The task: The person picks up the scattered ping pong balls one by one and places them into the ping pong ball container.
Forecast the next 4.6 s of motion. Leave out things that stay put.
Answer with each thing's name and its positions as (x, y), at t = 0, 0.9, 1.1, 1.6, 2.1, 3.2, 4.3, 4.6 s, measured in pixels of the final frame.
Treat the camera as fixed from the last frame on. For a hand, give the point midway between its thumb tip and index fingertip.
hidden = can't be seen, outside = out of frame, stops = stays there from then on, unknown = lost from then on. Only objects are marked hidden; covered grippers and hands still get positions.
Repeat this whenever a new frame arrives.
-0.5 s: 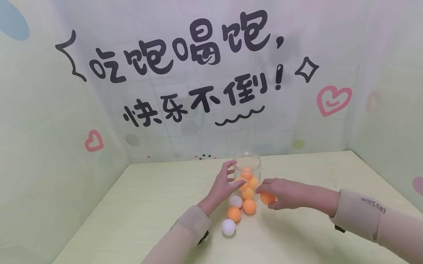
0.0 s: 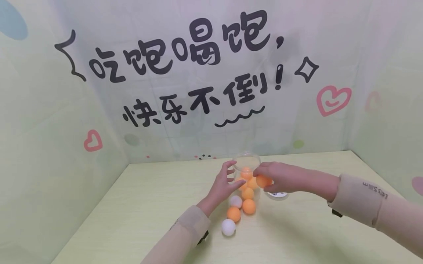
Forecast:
orange ping pong ball: (264, 180) (257, 153) (255, 151) (250, 156) hidden hidden hidden hidden
right hand: (254, 184) (248, 155) (246, 155) (241, 158) (241, 158) (242, 161) stops

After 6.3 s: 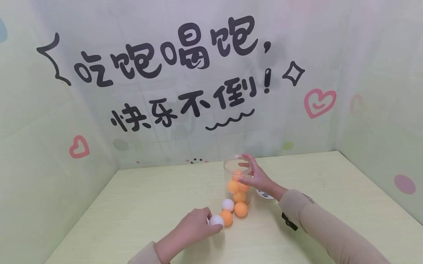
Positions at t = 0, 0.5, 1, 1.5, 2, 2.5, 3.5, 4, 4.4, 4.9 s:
white ping pong ball: (217, 223) (209, 195) (208, 168) (217, 156) (230, 156) (234, 165) (230, 175) stops
orange ping pong ball: (226, 219) (226, 219) (226, 219) (226, 219) (226, 219) (226, 219) (226, 219) (227, 223) (227, 228) (222, 224)
left hand: (210, 226) (205, 198) (203, 169) (211, 157) (223, 158) (228, 161) (222, 195) (223, 223) (223, 230) (219, 226)

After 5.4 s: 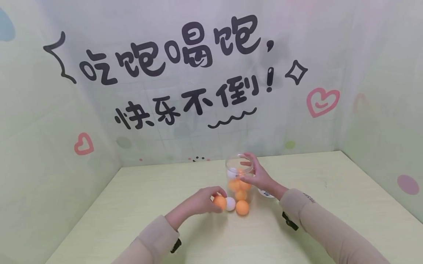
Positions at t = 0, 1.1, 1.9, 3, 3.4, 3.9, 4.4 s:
orange ping pong ball: (220, 203) (221, 155) (235, 157) (246, 169) stops
left hand: (218, 204) (220, 154) (234, 155) (217, 171) (223, 196) (227, 204) (229, 209)

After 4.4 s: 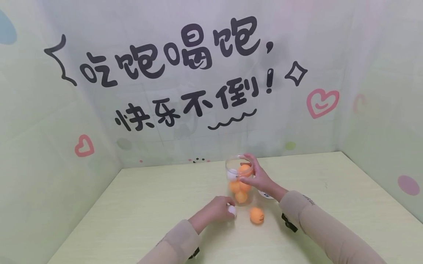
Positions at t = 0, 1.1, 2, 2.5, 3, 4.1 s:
white ping pong ball: (230, 212) (215, 183) (215, 160) (224, 154) (233, 156) (236, 163)
left hand: (228, 212) (212, 184) (212, 159) (222, 154) (230, 154) (223, 159)

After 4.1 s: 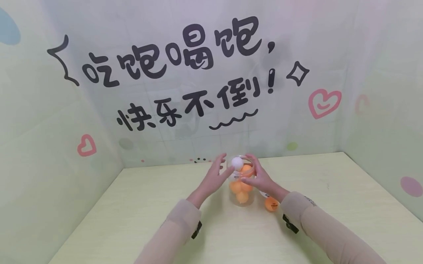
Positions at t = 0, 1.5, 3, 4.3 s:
orange ping pong ball: (272, 204) (272, 204) (274, 206) (273, 176)
left hand: (225, 159) (230, 171) stops
right hand: (237, 166) (245, 170) (265, 208) (265, 179)

